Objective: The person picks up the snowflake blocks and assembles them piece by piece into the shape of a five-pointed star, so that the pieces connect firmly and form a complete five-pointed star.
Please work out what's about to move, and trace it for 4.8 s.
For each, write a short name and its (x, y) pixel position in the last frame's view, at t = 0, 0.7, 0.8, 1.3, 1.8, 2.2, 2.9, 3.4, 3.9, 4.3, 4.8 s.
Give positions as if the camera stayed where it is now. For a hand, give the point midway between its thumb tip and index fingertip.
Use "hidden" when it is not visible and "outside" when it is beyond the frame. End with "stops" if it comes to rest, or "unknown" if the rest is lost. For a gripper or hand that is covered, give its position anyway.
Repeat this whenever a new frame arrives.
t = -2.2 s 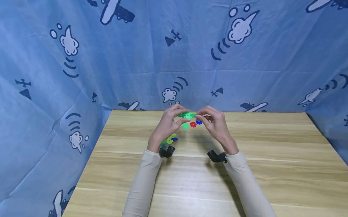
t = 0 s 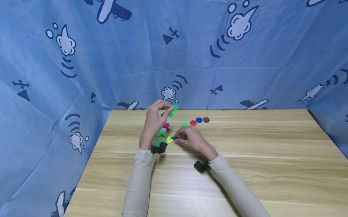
green snowflake block cluster: (171, 112) (175, 113) (176, 114) (179, 116) (182, 118) (183, 118) (181, 117) (181, 116) (181, 117) stops
yellow and dark blue snowflake block cluster: (171, 139) (190, 116) (192, 113) (194, 111) stops
left hand: (179, 108) (183, 110) (184, 110) (187, 112) (191, 115) stops
right hand: (181, 139) (198, 120) (200, 118) (202, 114) (203, 114) (202, 113) (199, 115) stops

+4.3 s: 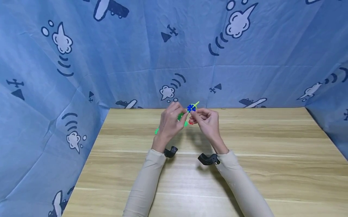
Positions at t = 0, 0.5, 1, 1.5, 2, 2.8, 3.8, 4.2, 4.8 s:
green snowflake block cluster: (180, 117) (180, 118) (179, 118) (178, 116) (180, 117) (181, 118) (183, 119) (190, 121) (192, 123)
yellow and dark blue snowflake block cluster: (192, 107) (191, 108) (191, 110) (190, 109) (193, 111) (194, 111) (194, 109) (191, 109) (191, 114)

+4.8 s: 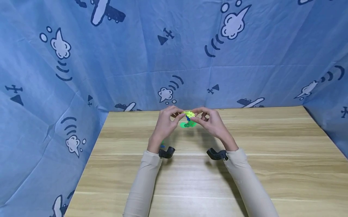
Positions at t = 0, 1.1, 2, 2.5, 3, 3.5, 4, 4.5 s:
green snowflake block cluster: (190, 124) (196, 124) (190, 119) (190, 119) (192, 120) (194, 122) (196, 124) (197, 127)
brown snowflake block: hidden hidden (203, 120) (204, 123) (204, 117) (197, 113) (194, 114) (193, 115)
right hand: (197, 115) (197, 115) (209, 121) (211, 123) (210, 119) (204, 114) (201, 116) (200, 116)

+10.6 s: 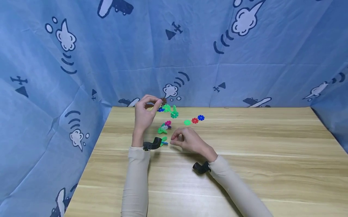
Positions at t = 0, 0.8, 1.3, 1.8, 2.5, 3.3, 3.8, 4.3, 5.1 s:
green snowflake block cluster: (172, 112) (173, 112) (178, 114) (186, 119) (189, 121) stops
yellow and dark blue snowflake block cluster: (160, 109) (161, 110) (168, 112) (176, 115) (178, 116) (182, 117) (182, 116) stops
brown snowflake block: (163, 101) (166, 102) (172, 104) (182, 109) (187, 111) (191, 113) (192, 112) (193, 112) hidden
green and light blue snowflake block cluster: (164, 142) (174, 134) (193, 112) (199, 107) (200, 106) (199, 104) stops
left hand: (167, 101) (170, 102) (177, 104) (186, 108) (191, 111) (195, 113) stops
right hand: (177, 141) (184, 136) (203, 115) (207, 111) (206, 110) (205, 108) (202, 110) (201, 111) (200, 111)

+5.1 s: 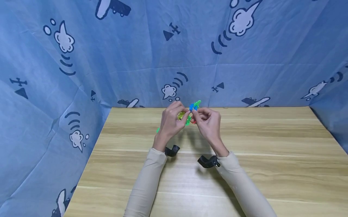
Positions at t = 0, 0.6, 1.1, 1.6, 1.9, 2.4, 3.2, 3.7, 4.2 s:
green snowflake block cluster: (189, 120) (187, 121) (193, 126) (194, 128) (194, 128) (200, 128) (193, 125) stops
yellow and dark blue snowflake block cluster: (181, 115) (178, 115) (183, 121) (183, 121) (183, 121) (187, 124) (181, 122) (178, 121) (178, 122)
brown snowflake block: hidden hidden (191, 115) (190, 115) (191, 116) (190, 117) (186, 115) (182, 113) (183, 114)
green and light blue snowflake block cluster: (195, 105) (192, 105) (194, 106) (193, 106) (194, 107) (192, 109) (186, 107) (182, 106) (182, 106)
dark blue snowflake block: (199, 119) (199, 119) (199, 119) (199, 119) (199, 119) (199, 118) (200, 118) (201, 123) (205, 125)
right hand: (198, 112) (200, 109) (203, 108) (203, 111) (203, 112) (201, 113) (207, 119) (208, 124) (213, 125)

